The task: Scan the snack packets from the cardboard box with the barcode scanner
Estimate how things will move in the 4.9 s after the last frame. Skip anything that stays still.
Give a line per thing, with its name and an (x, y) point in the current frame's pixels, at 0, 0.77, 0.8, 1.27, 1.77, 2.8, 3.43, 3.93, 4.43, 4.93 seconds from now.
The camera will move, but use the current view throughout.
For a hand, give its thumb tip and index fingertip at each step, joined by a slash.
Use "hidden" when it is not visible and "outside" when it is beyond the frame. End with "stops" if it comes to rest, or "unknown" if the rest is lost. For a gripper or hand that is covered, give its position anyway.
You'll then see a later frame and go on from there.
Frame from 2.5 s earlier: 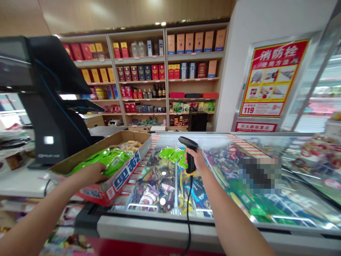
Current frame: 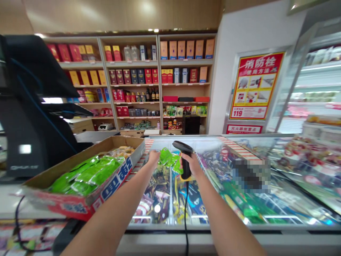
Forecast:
black barcode scanner: (185, 157) (183, 159) (182, 159) (181, 160) (178, 166) (176, 168) (186, 155) (185, 157) (184, 158) (182, 159)
green snack packet: hidden hidden hidden (115, 157) (130, 157) (154, 157) hidden hidden hidden hidden
green snack packet: hidden hidden hidden hidden hidden hidden hidden hidden (100, 164) (149, 154)
left hand: (162, 151)/(159, 150) (103, 171)/(97, 170) (103, 172)/(96, 172) (111, 154)/(108, 156) unknown
right hand: (181, 154)/(180, 156) (177, 157)/(178, 159) (177, 157)/(178, 159) (176, 158)/(177, 161) (172, 165)/(173, 167) (170, 168)/(172, 170) (184, 152)/(183, 154) (181, 154)/(180, 156) (179, 155)/(179, 156) (178, 156)/(178, 159)

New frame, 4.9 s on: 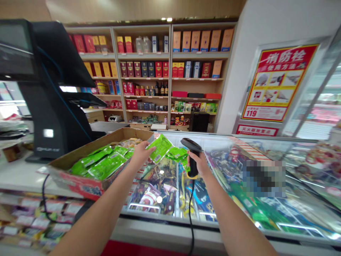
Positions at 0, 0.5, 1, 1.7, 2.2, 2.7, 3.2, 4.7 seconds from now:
black barcode scanner: (192, 155) (184, 168) (183, 169) (199, 152) (207, 149) (202, 150) (197, 152) (187, 161)
green snack packet: (160, 147) (163, 155) (163, 154) (163, 153) (185, 157) (184, 158) (184, 158) hidden
green snack packet: hidden hidden hidden hidden hidden hidden (112, 160) (164, 156)
left hand: (158, 148)/(153, 149) (160, 153)/(157, 156) (162, 152)/(158, 155) (161, 151)/(158, 153) (182, 152)/(180, 151) (155, 142)/(155, 143) (118, 155)/(108, 151) (163, 157)/(158, 158)
right hand: (188, 153)/(188, 155) (178, 168)/(180, 172) (177, 171)/(181, 175) (196, 148)/(194, 150) (206, 144)/(204, 146) (201, 146)/(198, 147) (194, 149)/(192, 150) (181, 161)/(185, 168)

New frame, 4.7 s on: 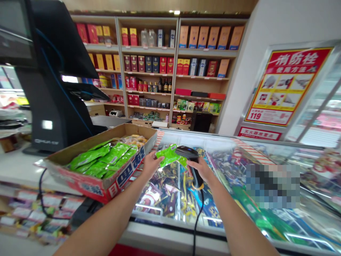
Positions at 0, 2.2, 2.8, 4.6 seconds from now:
black barcode scanner: (192, 162) (193, 160) (190, 163) (186, 168)
green snack packet: hidden (139, 136) (164, 151) (164, 168)
left hand: (166, 157)/(161, 157) (142, 138)/(135, 134) (166, 154)/(160, 148) (122, 165)/(115, 161)
right hand: (186, 162)/(189, 169) (188, 159)/(187, 162) (184, 161)/(184, 165) (182, 164)/(179, 166)

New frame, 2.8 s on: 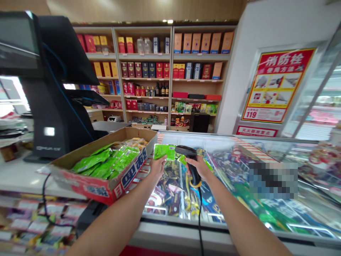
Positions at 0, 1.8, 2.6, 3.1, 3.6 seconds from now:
green snack packet: (165, 152) (166, 169) stops
green snack packet: hidden (127, 160) (140, 141) (162, 150) (166, 150)
left hand: (167, 155)/(161, 149) (125, 167)/(117, 164) (137, 140)/(134, 141) (162, 150)/(158, 148) (165, 152)/(161, 148)
right hand: (185, 159)/(186, 164) (183, 162)/(181, 166) (184, 159)/(182, 161) (184, 153)/(185, 156) (184, 158)/(186, 163)

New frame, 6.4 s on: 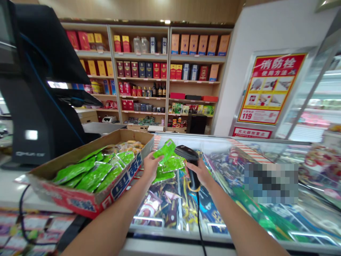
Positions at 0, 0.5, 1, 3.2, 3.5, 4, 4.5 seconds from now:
green snack packet: hidden hidden hidden (147, 128) (163, 149) (161, 157) (161, 157)
left hand: (165, 156)/(159, 153) (161, 154)/(158, 153) (162, 154)/(159, 153) (144, 128)/(145, 127) (164, 152)/(160, 149) (162, 156)/(158, 154) (162, 156)/(157, 154)

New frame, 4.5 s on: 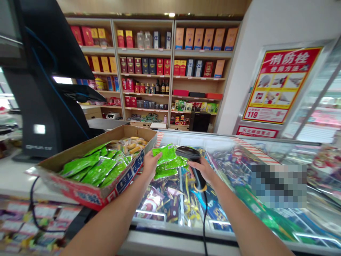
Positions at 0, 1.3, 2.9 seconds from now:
black barcode scanner: (194, 163) (208, 152) (200, 157)
green snack packet: (164, 154) (185, 150) hidden
right hand: (188, 162)/(189, 166) (203, 147)/(204, 154) (195, 153)/(195, 159)

